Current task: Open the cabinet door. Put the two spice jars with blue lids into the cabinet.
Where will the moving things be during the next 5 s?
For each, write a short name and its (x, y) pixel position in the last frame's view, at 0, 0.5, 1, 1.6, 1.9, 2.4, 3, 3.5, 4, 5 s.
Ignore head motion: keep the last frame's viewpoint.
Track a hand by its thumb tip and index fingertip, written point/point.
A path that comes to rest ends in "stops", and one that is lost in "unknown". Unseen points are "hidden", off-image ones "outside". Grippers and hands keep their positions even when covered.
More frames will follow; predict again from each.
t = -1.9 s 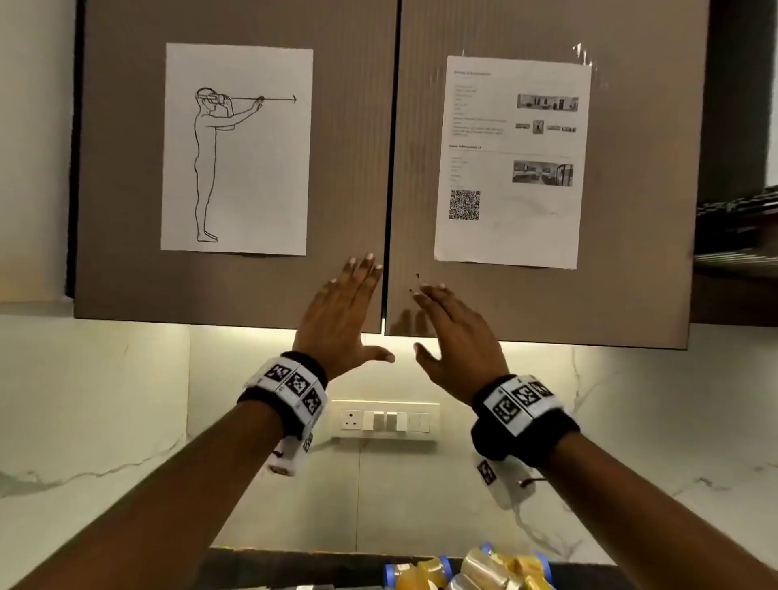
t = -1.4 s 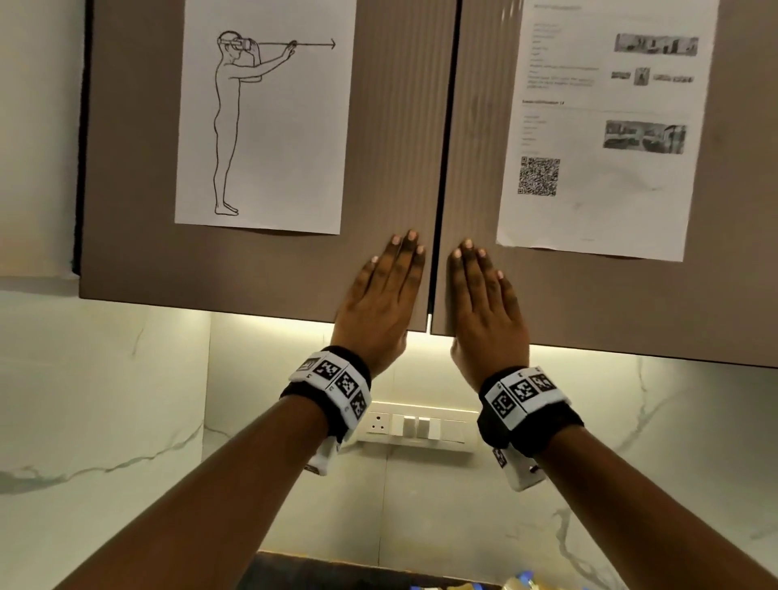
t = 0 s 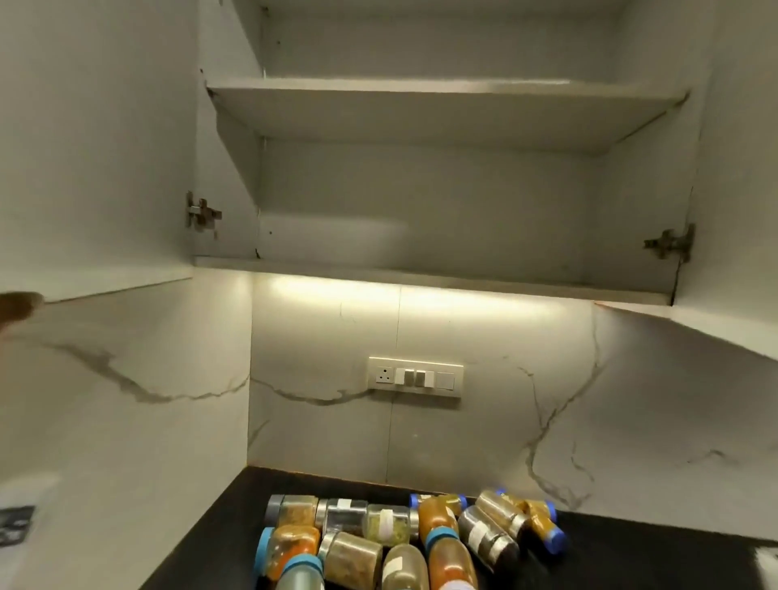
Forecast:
blue-lid labelled jar of tan powder: (301, 575) (301, 575) (301, 575) (301, 575) outside (305, 577) outside outside outside (294, 425)
blue-lid labelled jar of brown powder: (405, 569) (405, 569) (405, 569) (405, 569) (401, 584) outside outside outside outside (362, 428)

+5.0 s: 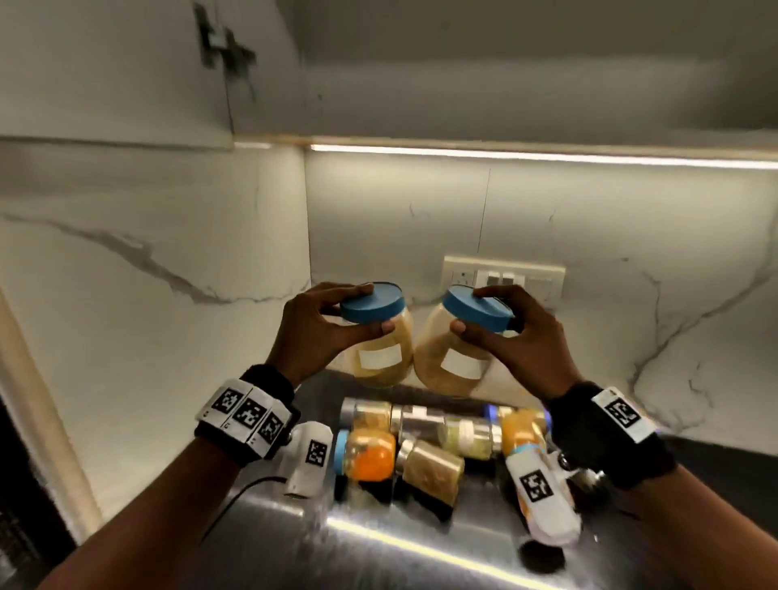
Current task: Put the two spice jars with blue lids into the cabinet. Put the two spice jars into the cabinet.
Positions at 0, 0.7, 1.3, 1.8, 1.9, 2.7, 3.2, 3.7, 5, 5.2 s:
blue-lid labelled jar of tan powder: (378, 336) (386, 42) (369, 70) (357, 84) (355, 85) (318, 99) (318, 100) (320, 100) (320, 100) hidden
blue-lid labelled jar of brown powder: (461, 342) (502, 36) (458, 79) (433, 91) (424, 91) (359, 101) (355, 101) (356, 102) (356, 102) hidden
left hand: (385, 327)/(372, 285) outside (397, 27)/(398, 17) (372, 58)/(370, 52) (368, 65)/(367, 57) (325, 81)/(322, 73) (324, 84)/(320, 68) outside (374, 408)/(358, 385) (371, 448)/(359, 415)
right hand: (460, 327)/(475, 291) outside (436, 31)/(463, 20) (442, 70)/(445, 48) (431, 70)/(436, 49) (369, 85)/(369, 70) (367, 86)/(366, 67) outside/(385, 5) (406, 387)/(408, 389) (406, 419)/(408, 421)

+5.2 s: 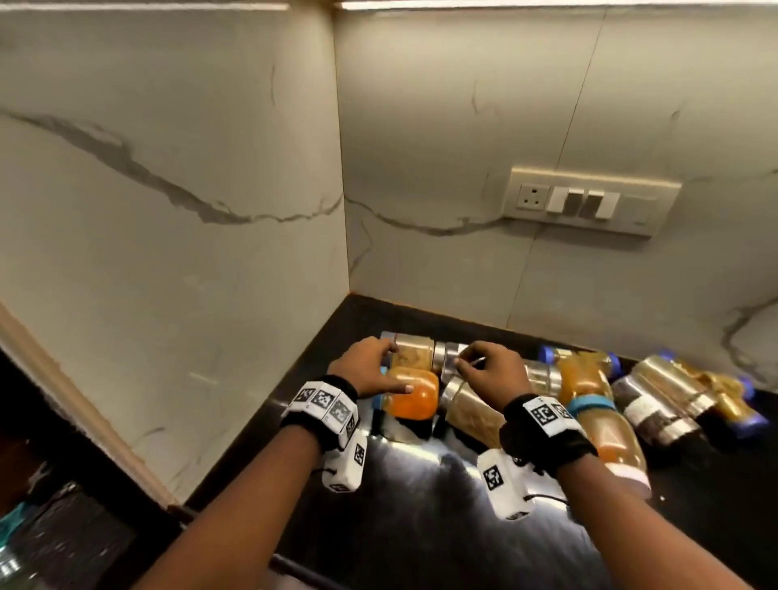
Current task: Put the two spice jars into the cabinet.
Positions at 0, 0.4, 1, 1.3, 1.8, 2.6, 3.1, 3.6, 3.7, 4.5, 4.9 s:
blue-lid jar of orange powder: (410, 393) (407, 390) (367, 375) (343, 369) (329, 357) (325, 360) (321, 365) (328, 368) (331, 371) (355, 359) (391, 186)
grey-lid jar of ochre powder: (408, 350) (408, 350) (408, 350) (408, 350) (395, 358) (374, 361) (386, 354) (393, 379) (396, 381) (433, 363) (535, 214)
left hand: (414, 393)/(400, 353) (397, 422)/(392, 369) (380, 389)/(373, 340) (357, 379)/(347, 333) (343, 364)/(326, 321) (336, 368)/(324, 323) (334, 371)/(318, 326) (340, 376)/(324, 329) (344, 378)/(329, 331) (370, 368)/(344, 309) (423, 122)/(384, 91)
right hand: (456, 363)/(458, 366) (455, 396)/(463, 379) (451, 373)/(457, 360) (420, 350)/(422, 336) (377, 384)/(383, 330) (363, 370)/(369, 330) (373, 355)/(389, 317) (374, 362)/(396, 334) (376, 367)/(398, 339) (416, 383)/(456, 321) (525, 222)/(583, 103)

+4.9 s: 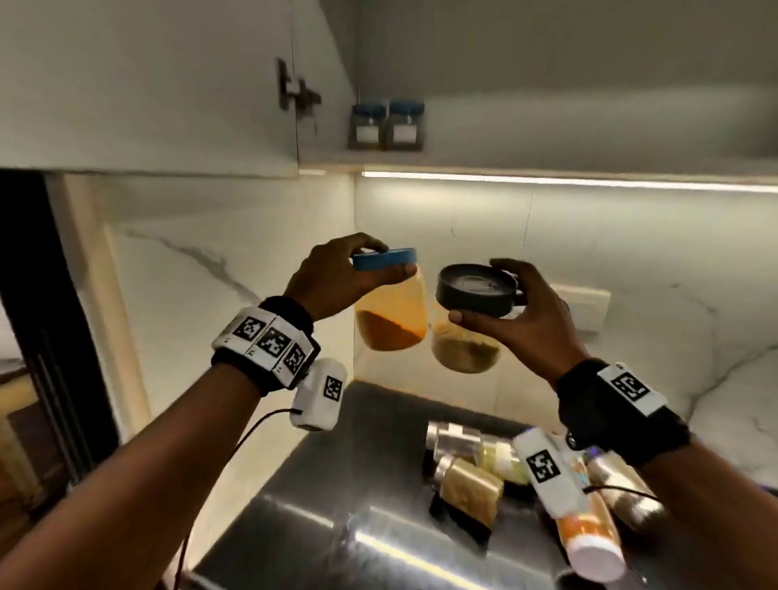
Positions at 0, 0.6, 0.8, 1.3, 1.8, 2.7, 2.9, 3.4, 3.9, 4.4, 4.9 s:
blue-lid jar of orange powder: (389, 300) (408, 83) (401, 85) (386, 128) (376, 135) (357, 144) (358, 141) (366, 142) (366, 142) (366, 142) hidden
grey-lid jar of ochre powder: (472, 317) (531, 83) (516, 70) (474, 119) (455, 131) (442, 144) (442, 141) (445, 146) (445, 146) (445, 146) hidden
left hand: (407, 269)/(387, 250) (449, 24)/(405, 17) (440, 41)/(400, 34) (412, 94)/(384, 90) (389, 102)/(373, 91) (366, 121)/(347, 107) (371, 115)/(351, 97) (431, 80)/(422, 79) (484, 246)/(473, 243) (514, 470)/(508, 451) (532, 530)/(524, 495)
right hand: (459, 321)/(491, 261) (517, 37)/(565, 10) (491, 36)/(542, 3) (456, 95)/(492, 82) (464, 100)/(464, 95) (453, 124)/(450, 119) (452, 115)/(452, 99) (465, 73)/(469, 68) (524, 234)/(526, 221) (554, 461)/(553, 446) (564, 550)/(610, 521)

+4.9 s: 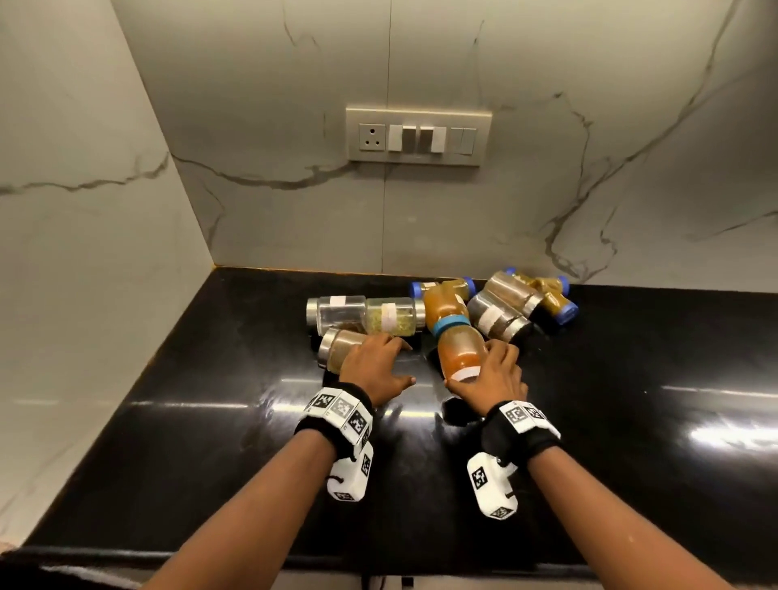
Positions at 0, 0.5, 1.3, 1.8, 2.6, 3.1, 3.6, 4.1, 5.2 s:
blue-lid jar of yellow turmeric: (446, 309) (449, 305) (463, 310) (459, 347) (424, 346) (397, 384) (351, 418) (188, 205) outside
white-lid jar of red-orange powder: (463, 355) (495, 351) (510, 350) (505, 351) (487, 339) (464, 367) (445, 390) (387, 203) outside
left hand: (417, 376)/(409, 345) (450, 352)/(451, 320) (455, 339)/(469, 305) (466, 346)/(435, 310) (436, 368)/(422, 317) (411, 393)/(401, 343) (372, 419)/(356, 362) (220, 168)/(193, 106) outside
right hand: (446, 383)/(485, 347) (484, 355)/(508, 324) (493, 357)/(502, 322) (491, 366)/(501, 321) (481, 349)/(506, 314) (454, 377)/(476, 337) (435, 398)/(457, 349) (371, 177)/(404, 108) outside

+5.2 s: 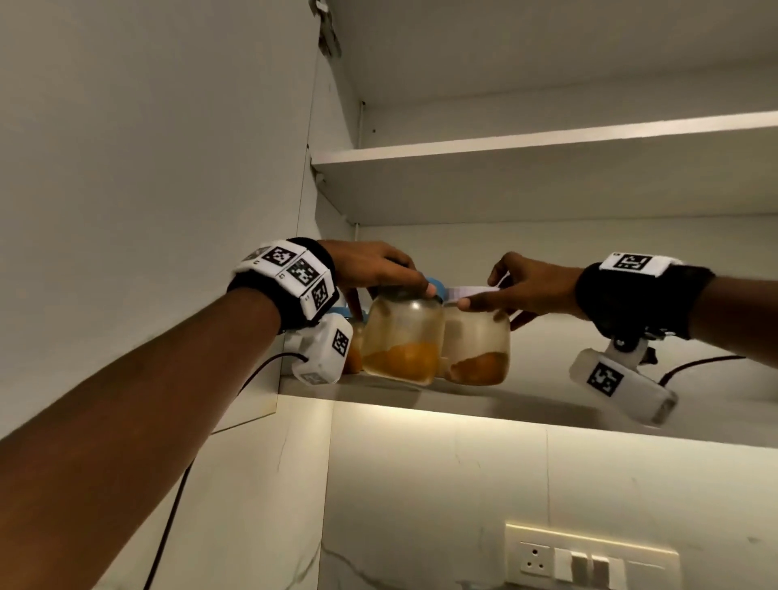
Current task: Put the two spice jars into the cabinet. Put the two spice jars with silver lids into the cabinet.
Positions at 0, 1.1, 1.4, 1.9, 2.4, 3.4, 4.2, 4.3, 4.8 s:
blue-lid jar of yellow turmeric: (405, 332) (381, 344) (382, 344) (394, 344) (394, 344) hidden hidden hidden hidden
white-lid jar of red-orange powder: (475, 336) (433, 346) (434, 346) (438, 347) (438, 347) hidden hidden hidden hidden
left hand: (429, 286)/(420, 287) (392, 316)/(390, 303) (391, 319)/(394, 305) (427, 279)/(414, 279) (494, 410)/(487, 409) outside outside outside outside
right hand: (464, 300)/(485, 282) (441, 334)/(444, 313) (442, 334)/(445, 313) (461, 293)/(464, 273) (582, 415)/(563, 380) outside outside outside outside

